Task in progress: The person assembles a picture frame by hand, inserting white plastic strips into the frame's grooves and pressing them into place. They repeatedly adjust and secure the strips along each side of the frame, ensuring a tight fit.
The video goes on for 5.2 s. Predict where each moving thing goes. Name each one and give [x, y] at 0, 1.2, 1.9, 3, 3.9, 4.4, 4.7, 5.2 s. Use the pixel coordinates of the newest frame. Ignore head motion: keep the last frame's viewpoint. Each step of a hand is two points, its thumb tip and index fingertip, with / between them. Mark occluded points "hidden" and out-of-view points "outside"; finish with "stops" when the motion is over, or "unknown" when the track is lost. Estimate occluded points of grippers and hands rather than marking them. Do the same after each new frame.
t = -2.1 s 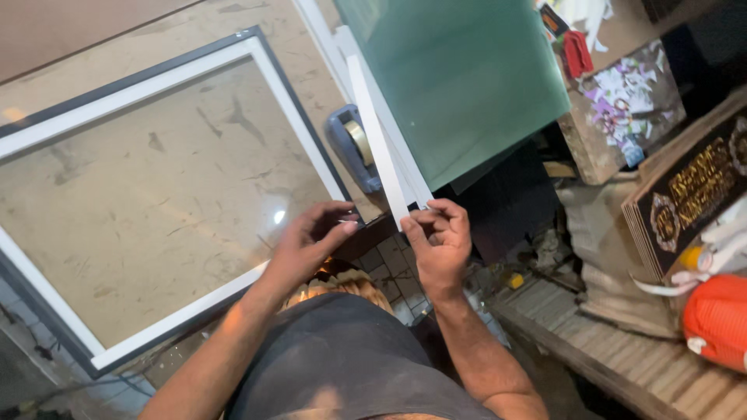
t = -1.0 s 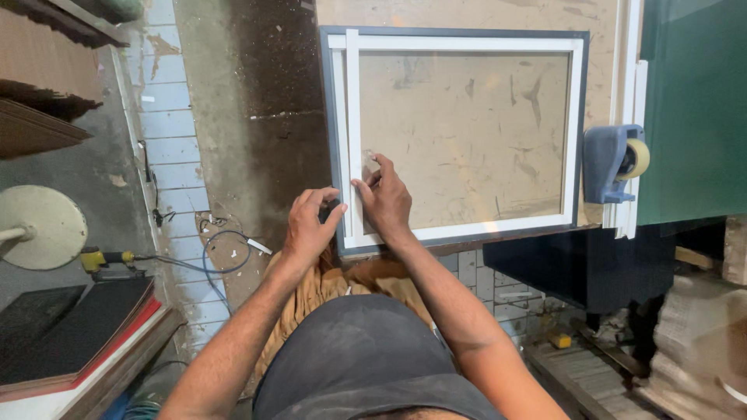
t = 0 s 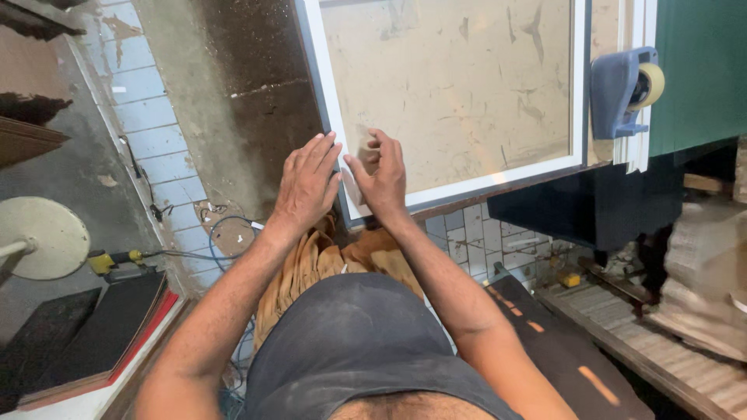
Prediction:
short white plastic strip: [330, 99] [342, 117] [341, 119] [342, 98] [331, 109] stops
left hand: [338, 177]/[339, 144] [362, 217]/[357, 166] [359, 206]/[358, 168] [359, 199]/[357, 160] [377, 232]/[335, 199] [386, 231]/[353, 204] [386, 230]/[355, 200] [384, 230]/[350, 205]
right hand: [346, 160]/[370, 131] [389, 207]/[398, 190] [373, 219]/[383, 207] [377, 218]/[373, 214] [650, 135]/[670, 128] [659, 123]/[649, 126] [669, 122]/[657, 125] [655, 135]/[648, 139]

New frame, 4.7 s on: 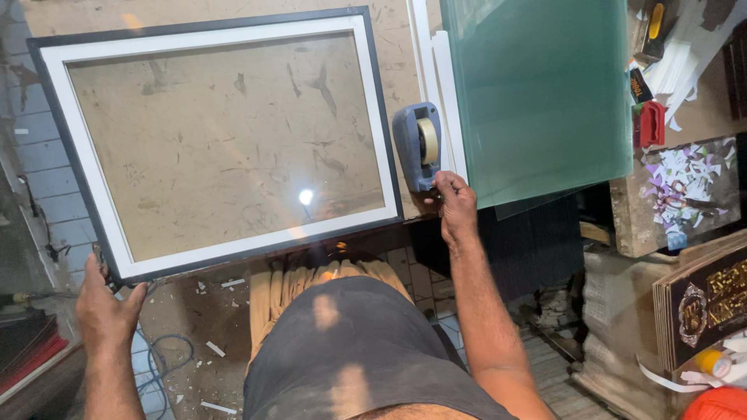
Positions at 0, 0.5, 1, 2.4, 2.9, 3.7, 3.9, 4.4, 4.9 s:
short white plastic strip: [84, 163] [84, 163] [84, 163] [84, 163] [57, 107] [87, 107] [90, 108] [95, 110] [91, 102]
left hand: [144, 286]/[93, 257] [144, 286]/[91, 261] [137, 286]/[83, 261] [15, 113]/[19, 111] [81, 123]/[21, 93] [107, 125]/[53, 99] [109, 125]/[53, 99] [99, 119]/[57, 98] [104, 119]/[45, 89]
right hand: [441, 176]/[435, 179] [425, 190]/[428, 193] [419, 190]/[422, 189] [16, 101]/[27, 103] [1, 71]/[10, 70] [19, 83]/[19, 74] [18, 83]/[4, 53] [12, 108]/[30, 86] [35, 93]/[43, 70]

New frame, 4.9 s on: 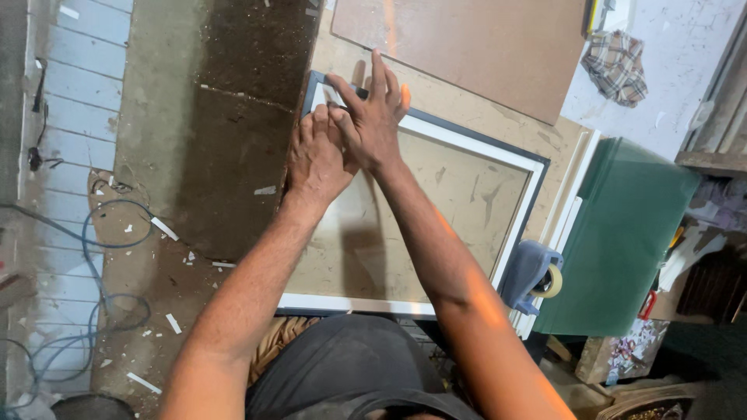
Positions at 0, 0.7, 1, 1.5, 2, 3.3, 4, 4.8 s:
short white plastic strip: [317, 103] [287, 185] stops
left hand: [357, 151]/[331, 105] [328, 276]/[290, 224] [309, 316]/[283, 282] [307, 323]/[288, 295] [314, 332]/[295, 306] [344, 359]/[326, 334] [387, 404]/[380, 386] [257, 395]/[244, 362]
right hand: [332, 112]/[332, 82] [497, 293]/[531, 282] [501, 331]/[521, 316] [505, 338]/[524, 328] [505, 338]/[528, 327] [487, 356]/[511, 350] [466, 357]/[465, 354] [627, 390]/[614, 372]

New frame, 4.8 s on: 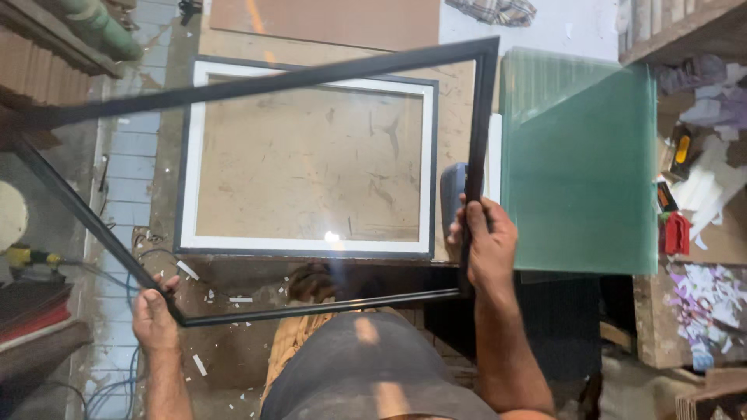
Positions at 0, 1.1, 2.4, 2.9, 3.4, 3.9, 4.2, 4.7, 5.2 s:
black picture frame: [298, 198] [290, 154] [297, 156] stops
clear glass sheet: hidden [549, 135] [563, 170] [600, 165] [492, 151] [302, 139] [296, 140] [295, 137] [297, 143]
left hand: [152, 290]/[156, 279] [179, 243]/[165, 213] [284, 313]/[264, 282] [302, 279]/[299, 269] [292, 153]/[288, 137] [174, 155]/[160, 142] [181, 163]/[165, 148] [191, 167]/[179, 150] [193, 168]/[179, 150]
right hand: [473, 205]/[464, 198] [415, 245]/[428, 223] [544, 273]/[537, 276] [651, 299]/[642, 297] [694, 318]/[688, 302] [457, 204]/[465, 191] [425, 203]/[436, 188] [421, 202]/[431, 188] [419, 203]/[428, 188]

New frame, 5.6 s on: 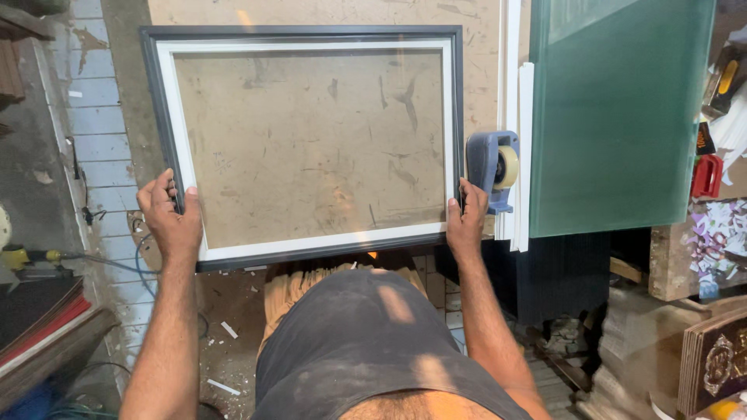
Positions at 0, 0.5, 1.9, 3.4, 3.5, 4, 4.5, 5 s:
black picture frame: [309, 146] [310, 146] [314, 136] [324, 140] [324, 139] [317, 144] [310, 151] [310, 151]
left hand: [191, 193]/[170, 174] [197, 198]/[171, 174] [192, 267]/[176, 249] [189, 71]/[148, 35] [188, 72]/[151, 37] [209, 100]/[176, 63] [247, 279]/[194, 236] [231, 277]/[182, 229]
right hand: [452, 201]/[463, 181] [454, 202]/[463, 181] [453, 230]/[461, 217] [446, 224]/[459, 210] [448, 225]/[460, 211] [451, 234]/[470, 216] [470, 250]/[486, 225] [488, 261]/[504, 240]

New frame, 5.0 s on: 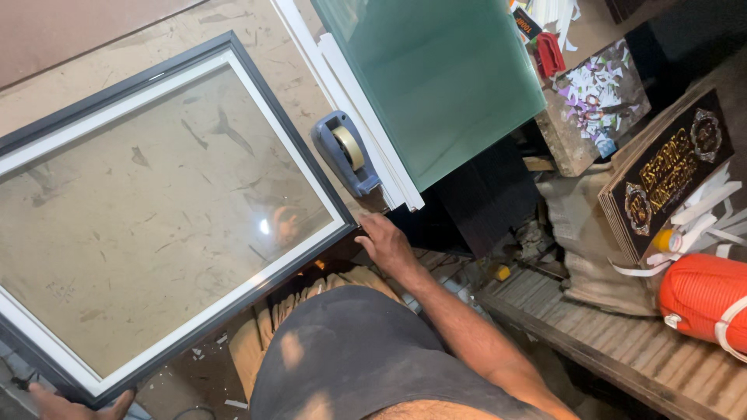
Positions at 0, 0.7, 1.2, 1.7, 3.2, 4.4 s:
long white plastic strip: hidden [347, 92] [228, 165] [195, 303] [210, 306] [210, 306]
long white plastic strip: hidden hidden hidden hidden [345, 102] [32, 186]
left hand: [127, 384]/[35, 371] [152, 396]/[50, 414] [249, 275]/[266, 241] [69, 375]/[34, 387] [56, 416]/[68, 411] outside
right hand: [356, 237]/[360, 210] [390, 202]/[399, 190] [313, 273]/[311, 264] [309, 228]/[310, 221] [387, 201]/[398, 194] [204, 94]/[215, 84]

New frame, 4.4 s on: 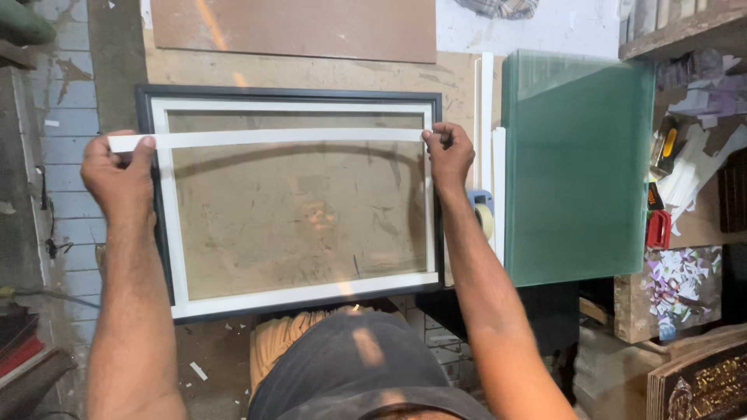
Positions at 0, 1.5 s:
long white plastic strip: [274, 136] [337, 87]
left hand: [150, 139]/[129, 131] [201, 239]/[194, 239]
right hand: [426, 131]/[436, 127] [530, 269]/[537, 261]

